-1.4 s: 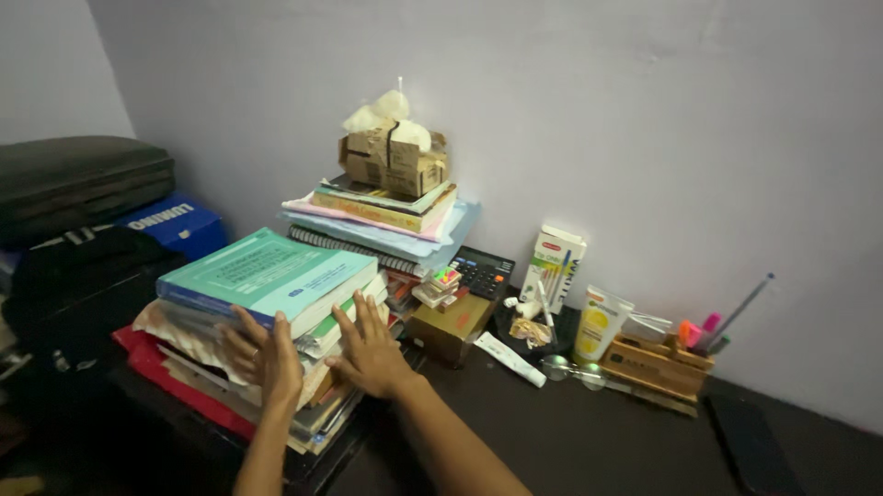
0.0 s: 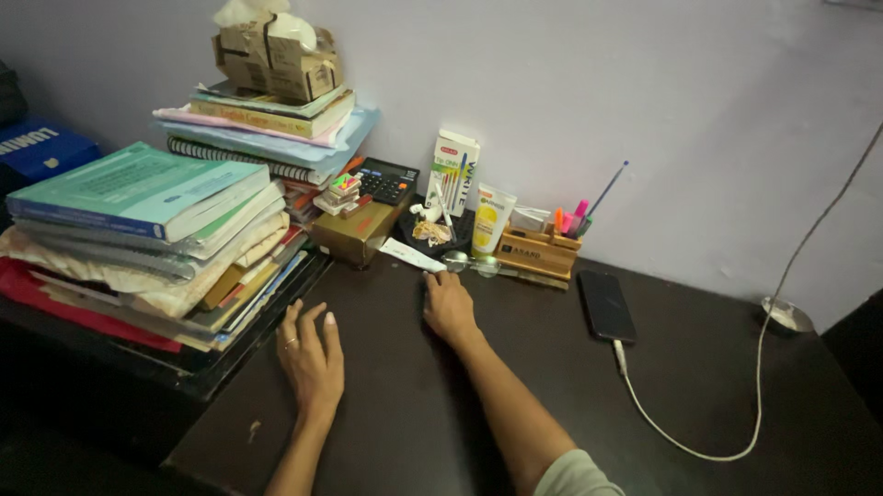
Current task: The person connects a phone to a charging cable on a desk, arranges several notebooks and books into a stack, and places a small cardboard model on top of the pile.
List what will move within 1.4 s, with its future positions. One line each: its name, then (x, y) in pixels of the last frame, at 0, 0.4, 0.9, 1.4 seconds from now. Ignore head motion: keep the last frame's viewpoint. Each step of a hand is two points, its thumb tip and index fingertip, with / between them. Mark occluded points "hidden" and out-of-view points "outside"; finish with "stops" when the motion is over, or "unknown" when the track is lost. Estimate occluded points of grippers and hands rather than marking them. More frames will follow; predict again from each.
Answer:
right hand: (431, 295)/(427, 274) (417, 287)/(427, 272) (359, 288)/(361, 254) (353, 350)/(357, 314)

